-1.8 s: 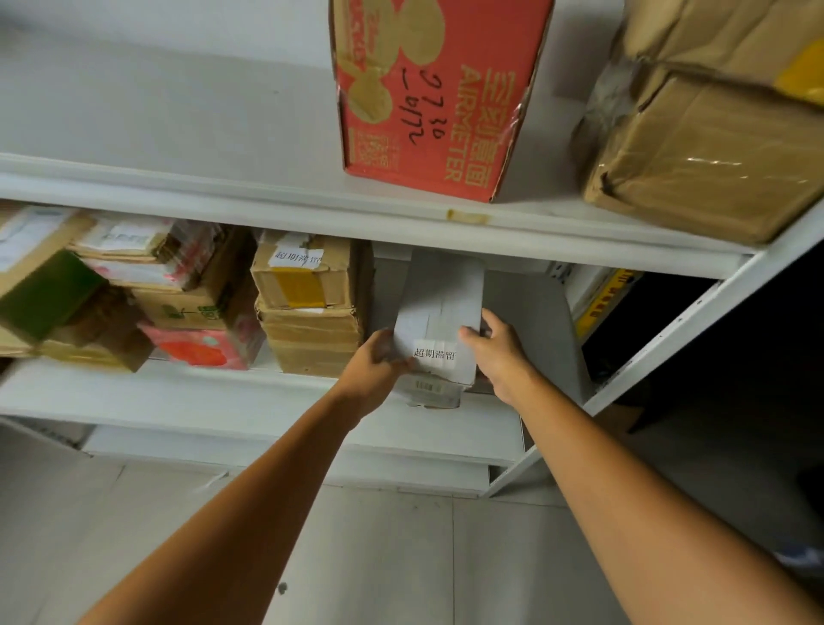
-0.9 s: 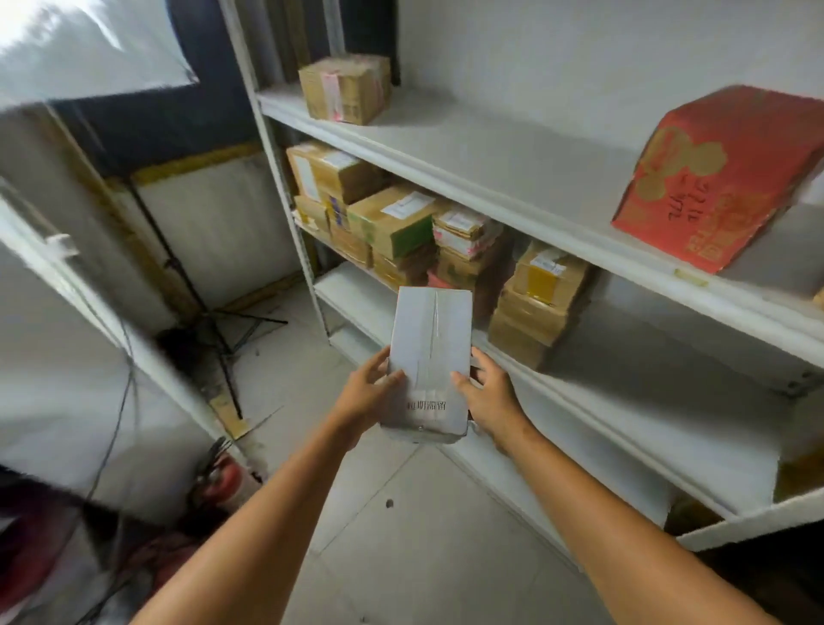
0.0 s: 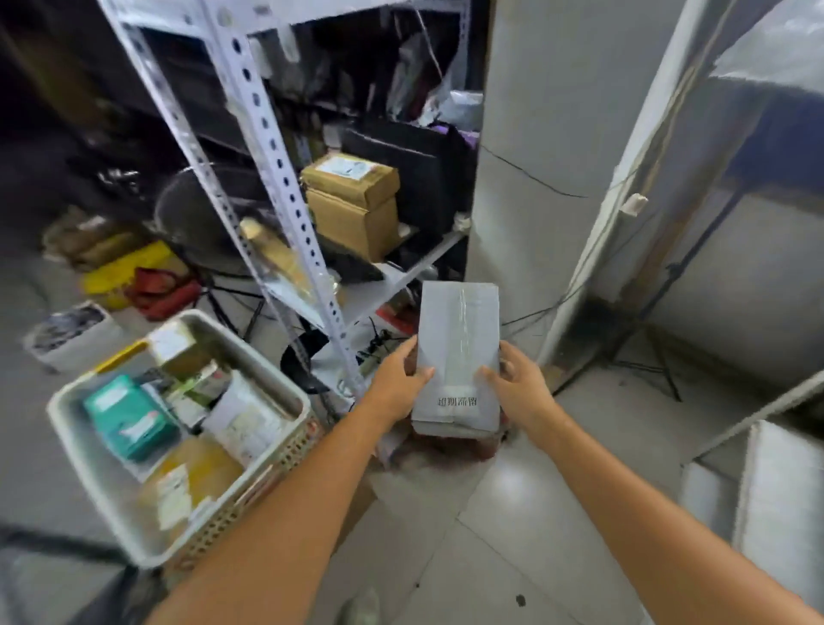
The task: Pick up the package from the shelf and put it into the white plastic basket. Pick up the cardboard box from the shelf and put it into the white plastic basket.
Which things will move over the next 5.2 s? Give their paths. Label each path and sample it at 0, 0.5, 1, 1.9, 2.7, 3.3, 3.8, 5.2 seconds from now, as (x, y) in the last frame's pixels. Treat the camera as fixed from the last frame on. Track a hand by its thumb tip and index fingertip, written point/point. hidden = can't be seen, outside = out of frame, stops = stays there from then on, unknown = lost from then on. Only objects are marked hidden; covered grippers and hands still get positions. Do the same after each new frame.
gray taped package: (458, 358) (266, 395) (233, 423) (233, 442) stops
left hand: (432, 370)/(419, 336) (208, 424)/(188, 396) (171, 428)/(151, 405) (174, 437)/(168, 436) (247, 315)/(252, 304) (645, 304)/(654, 290) outside outside
right hand: (480, 366)/(482, 342) (255, 397)/(244, 374) (204, 402)/(199, 386) (207, 410)/(211, 400) (343, 305)/(354, 290) (795, 395)/(823, 390) outside outside

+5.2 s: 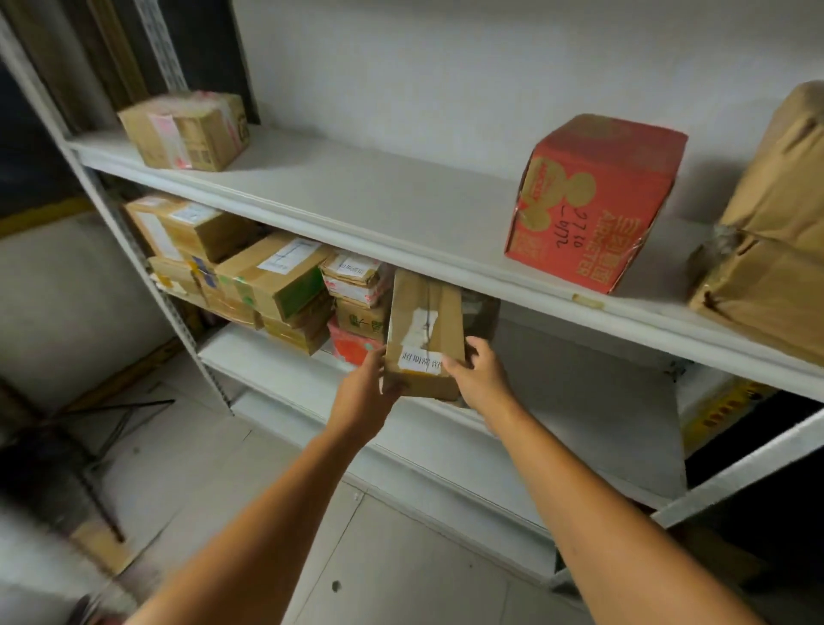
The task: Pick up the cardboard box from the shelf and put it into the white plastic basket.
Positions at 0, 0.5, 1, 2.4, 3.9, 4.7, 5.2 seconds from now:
narrow cardboard box with torn label: (425, 332) (247, 342) outside hidden hidden hidden hidden
left hand: (402, 386)/(390, 349) (218, 424)/(191, 374) outside unknown
right hand: (441, 356)/(460, 339) (281, 374)/(280, 347) (30, 429)/(42, 375) unknown

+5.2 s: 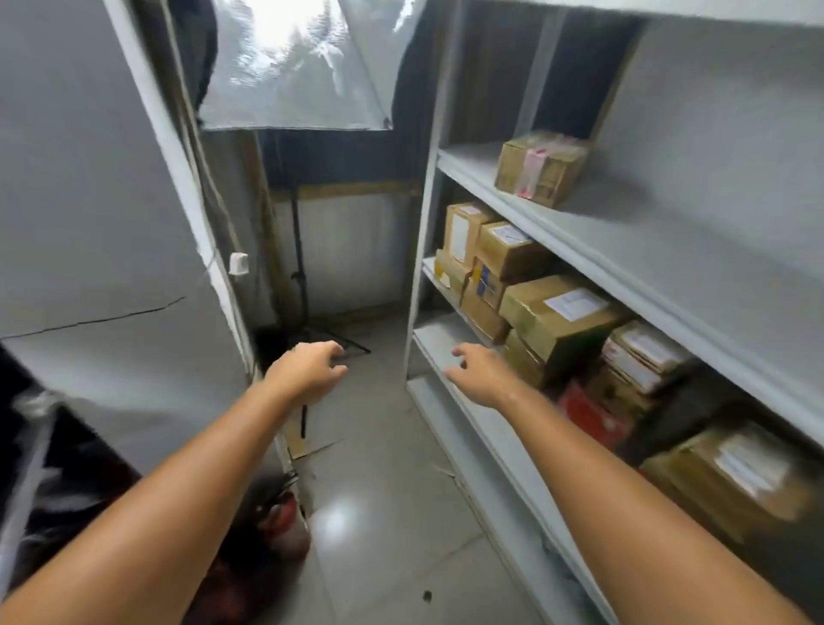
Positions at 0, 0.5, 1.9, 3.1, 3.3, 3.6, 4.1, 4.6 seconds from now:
flat cardboard box with long barcode label: (747, 473) (747, 473) (757, 513) (254, 465) outside outside hidden hidden
left hand: (346, 367)/(343, 351) (585, 461)/(579, 437) (728, 515)/(713, 482) (237, 517)/(199, 492) outside outside unknown
right hand: (444, 367)/(453, 351) (712, 521)/(721, 505) (783, 553)/(789, 533) (303, 460)/(286, 421) (245, 603)/(217, 558) outside unknown

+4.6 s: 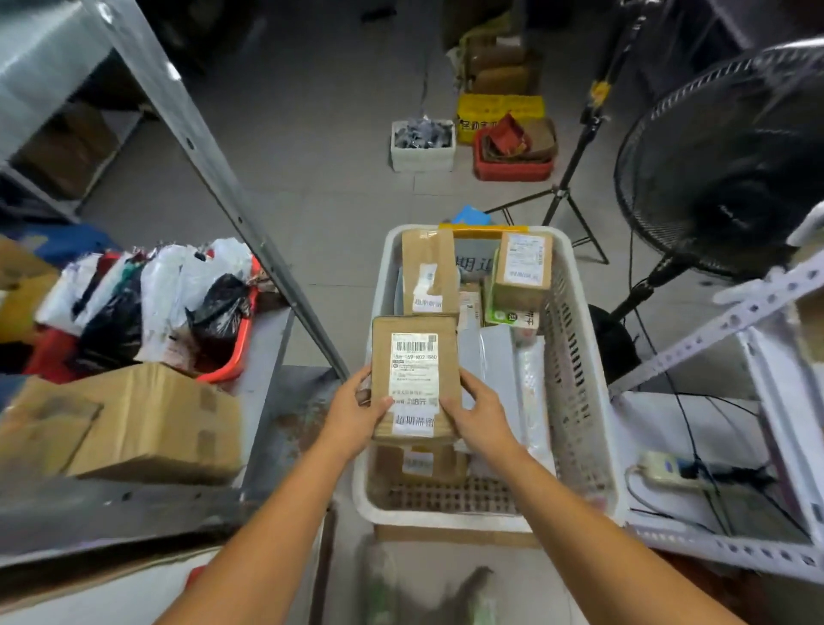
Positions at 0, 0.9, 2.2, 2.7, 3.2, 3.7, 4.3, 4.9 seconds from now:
left hand: (388, 405)/(372, 367) (389, 393)/(388, 373) unknown

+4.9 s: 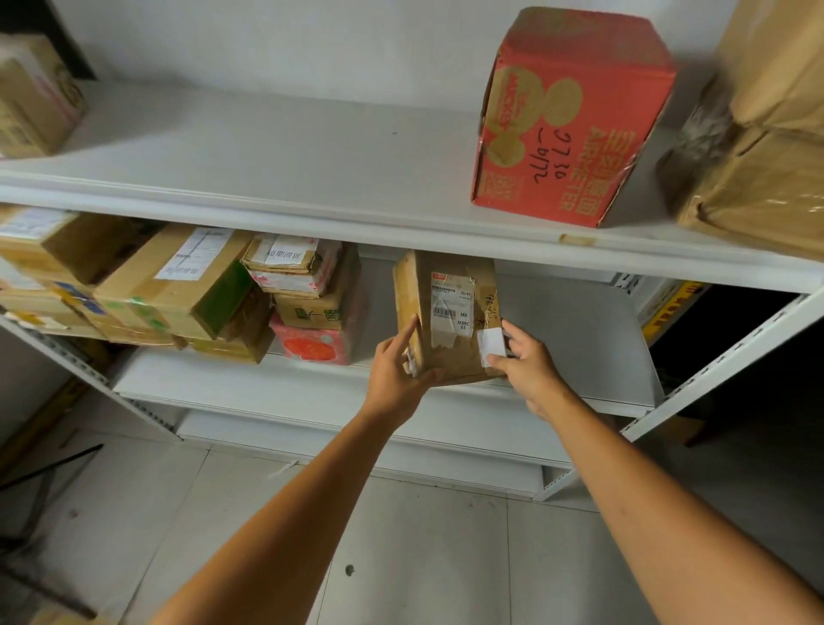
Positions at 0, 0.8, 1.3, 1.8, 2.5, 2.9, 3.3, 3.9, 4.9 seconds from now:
cardboard box with square white sticker: (449, 318) (452, 317) (533, 328) (597, 341) (599, 341) (599, 341) (599, 341) (599, 341) hidden
small parcel with red and white tape: (292, 264) (292, 264) (292, 264) (292, 264) (292, 264) (292, 264) (292, 263) (294, 278) outside
left hand: (440, 373)/(414, 317) (428, 354)/(410, 306) (516, 365)/(500, 320) (585, 357)/(567, 328) (369, 364)/(359, 347) (261, 311)/(262, 297) (274, 275)/(264, 256) (270, 311)/(255, 273) outside
right hand: (487, 362)/(500, 323) (459, 371)/(490, 332) (555, 367)/(573, 339) (626, 364)/(633, 345) (489, 324)/(491, 301) (341, 283)/(355, 267) (302, 246)/(310, 254) (305, 288)/(309, 269) (13, 487)/outside

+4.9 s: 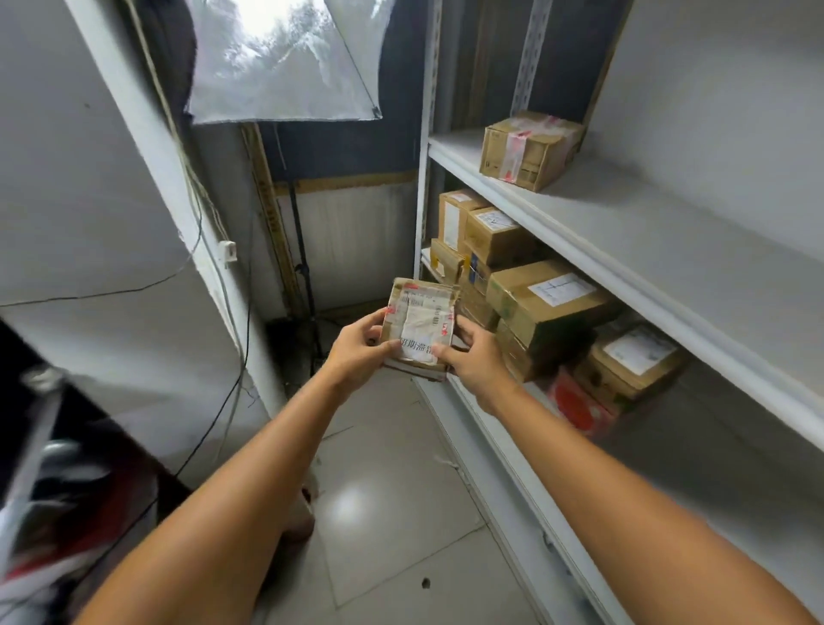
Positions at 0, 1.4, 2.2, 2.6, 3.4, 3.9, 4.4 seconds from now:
small parcel with red and white tape: (420, 326) outside hidden hidden hidden hidden hidden
right hand: (433, 347)/(443, 314) outside unknown

